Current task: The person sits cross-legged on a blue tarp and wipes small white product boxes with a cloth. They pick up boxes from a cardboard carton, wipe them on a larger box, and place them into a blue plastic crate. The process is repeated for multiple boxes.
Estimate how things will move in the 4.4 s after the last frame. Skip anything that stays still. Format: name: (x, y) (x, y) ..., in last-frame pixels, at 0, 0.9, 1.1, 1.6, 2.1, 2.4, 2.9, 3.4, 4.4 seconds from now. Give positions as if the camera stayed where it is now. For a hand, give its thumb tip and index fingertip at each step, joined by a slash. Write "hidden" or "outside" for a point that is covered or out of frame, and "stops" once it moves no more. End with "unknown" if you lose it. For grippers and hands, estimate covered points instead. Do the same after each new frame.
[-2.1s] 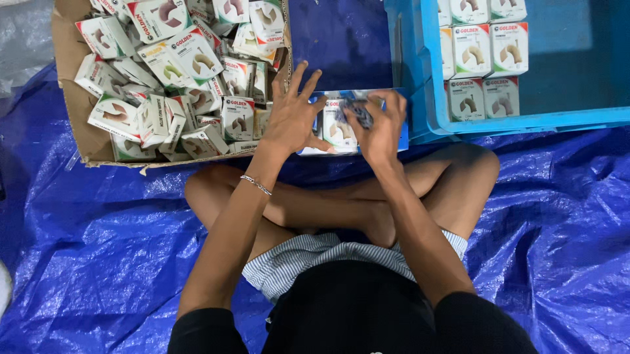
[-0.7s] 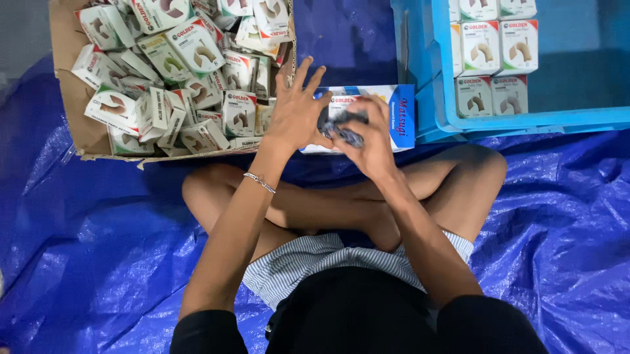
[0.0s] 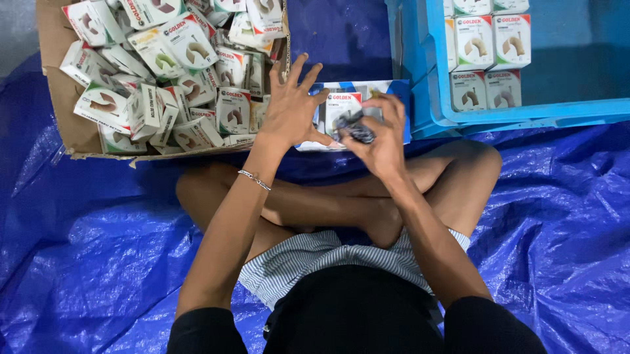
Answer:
dark patterned cloth: (356, 126) (355, 101) (348, 127) (341, 116) (374, 111) (370, 113) (358, 113) (352, 106) (362, 108)
left hand: (335, 145)/(327, 91) (335, 143)/(326, 91) (336, 144)/(327, 91) (336, 143)/(327, 89) (336, 144)/(323, 91) (338, 139)/(320, 96) (337, 151)/(330, 91) (338, 148)/(337, 82) (341, 146)/(333, 80)
right hand: (339, 133)/(359, 131) (342, 98)/(356, 101) (332, 131)/(341, 128) (326, 119)/(337, 115) (372, 120)/(370, 93) (348, 146)/(361, 78) (340, 148)/(342, 86) (336, 114)/(337, 96) (351, 111)/(346, 88)

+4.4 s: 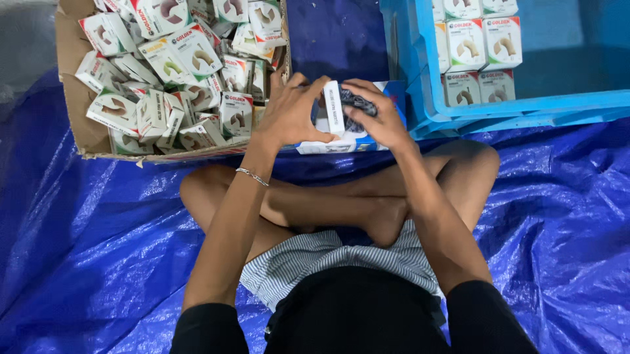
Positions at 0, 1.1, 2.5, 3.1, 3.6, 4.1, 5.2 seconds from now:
dark patterned cloth: (357, 105) (352, 86) (336, 112) (357, 92) (370, 131) (364, 90) (359, 99)
small white Golden box: (333, 108) (342, 115) (337, 116) (339, 114) (340, 112) (338, 120) (334, 115)
left hand: (338, 142)/(329, 80) (333, 144)/(324, 92) (334, 142)/(323, 93) (331, 142)/(320, 95) (334, 141)/(317, 94) (333, 140)/(322, 87) (344, 140)/(318, 94)
right hand: (346, 108)/(341, 86) (339, 90)/(346, 71) (330, 113)/(323, 101) (352, 89)/(354, 76) (362, 137)/(365, 121) (360, 89)/(356, 80) (354, 93)/(352, 85)

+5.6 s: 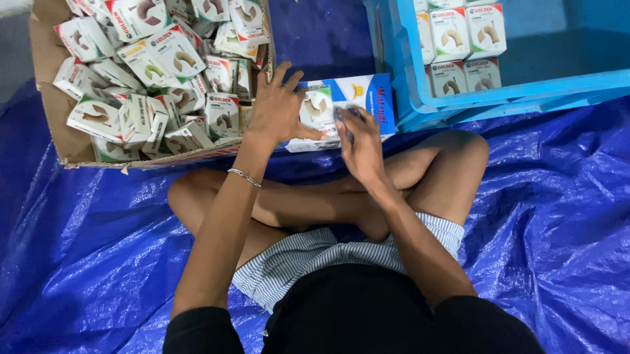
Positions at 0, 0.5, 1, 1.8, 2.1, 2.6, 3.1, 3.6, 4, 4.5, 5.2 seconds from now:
dark patterned cloth: (345, 118) (345, 94) (344, 99) (333, 94) (333, 85) (338, 130) (329, 85) (330, 101) stops
small white Golden box: (317, 109) (318, 111) (316, 109) (310, 123) (311, 123) (309, 113) (310, 116) (320, 99) (388, 65) (464, 41) (440, 76)
left hand: (323, 138)/(299, 95) (329, 117)/(287, 110) (329, 130)/(294, 105) (329, 103)/(287, 111) (319, 150)/(304, 99) (324, 137)/(296, 95) (316, 146)/(294, 96) (324, 132)/(301, 77) (387, 106)/(368, 34) (450, 84)/(453, 5) (426, 79)/(413, 90)
right hand: (339, 122)/(335, 110) (341, 89)/(338, 86) (339, 96)/(336, 88) (330, 89)/(330, 86) (332, 81)/(331, 77) (332, 128)/(327, 122) (327, 77)/(324, 82) (322, 87)/(327, 44) (399, 109)/(395, 20) (482, 73)/outside (456, 78)/(433, 58)

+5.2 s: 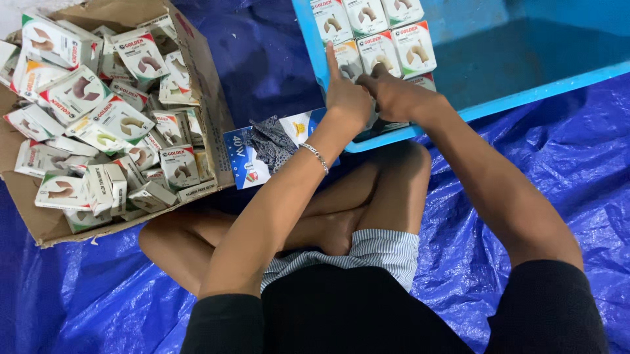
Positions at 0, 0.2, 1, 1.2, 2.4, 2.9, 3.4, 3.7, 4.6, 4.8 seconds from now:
dark patterned cloth: (273, 142) (273, 142) (273, 142) (273, 142) (273, 142) (273, 142) (273, 142) (273, 142) (283, 144) (283, 128)
small white Golden box: (368, 111) hidden hidden hidden hidden hidden hidden hidden (356, 117) (356, 117)
small white Golden box: hidden hidden hidden hidden hidden (180, 125) (183, 142) (172, 142) (262, 158) (269, 159)
left hand: (355, 115)/(344, 129) (360, 114)/(351, 122) (352, 120)/(351, 123) (364, 105)/(365, 112) (174, 147)/(173, 146) (174, 150)/(181, 138) (192, 165)/(155, 110) (191, 170)/(150, 116) (268, 187)/(248, 138) (275, 183)/(255, 136)
right hand: (384, 111)/(360, 94) (378, 107)/(361, 98) (369, 111)/(363, 102) (378, 97)/(373, 105) (187, 131)/(178, 104) (203, 127)/(208, 129) (165, 124)/(169, 117) (169, 142)/(157, 112) (282, 155)/(266, 135) (287, 139)/(278, 114)

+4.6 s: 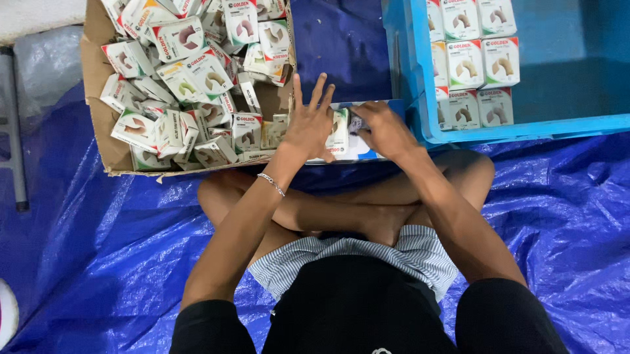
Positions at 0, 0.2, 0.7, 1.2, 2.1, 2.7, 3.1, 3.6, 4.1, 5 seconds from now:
dark patterned cloth: (358, 122) (365, 105) (349, 124) (337, 144) (344, 123) (344, 139) (342, 121) (350, 121) (338, 127) (354, 132)
right hand: (356, 131)/(348, 108) (368, 116)/(368, 89) (350, 120)/(352, 121) (333, 155)/(332, 143) (339, 130)/(337, 117) (335, 149)/(338, 136) (336, 130)/(340, 119) (346, 129)/(350, 117) (340, 136)/(339, 112) (361, 106)/(368, 127)

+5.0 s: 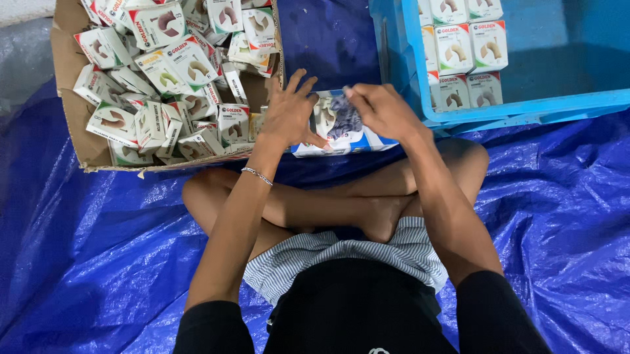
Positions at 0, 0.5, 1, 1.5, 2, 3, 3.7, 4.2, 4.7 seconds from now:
dark patterned cloth: (345, 117) (328, 117) (333, 123) (328, 124) (339, 104) (353, 100) (360, 127) (363, 92) (362, 132)
small white Golden box: (331, 124) (332, 124) (332, 125) (330, 124) (331, 123) (334, 121) (331, 112) stops
left hand: (327, 148)/(316, 101) (326, 148)/(317, 102) (327, 148)/(317, 101) (325, 147)/(317, 100) (327, 146)/(318, 102) (331, 147)/(319, 101) (336, 141)/(312, 100) (333, 133)/(315, 92) (330, 134)/(312, 101)
right hand: (351, 88)/(359, 111) (328, 101)/(334, 105) (332, 133)/(327, 113) (326, 134)/(320, 120) (338, 109)/(333, 101) (346, 93)/(352, 93) (354, 136)/(363, 119) (358, 95)/(369, 85) (354, 133)/(363, 129)

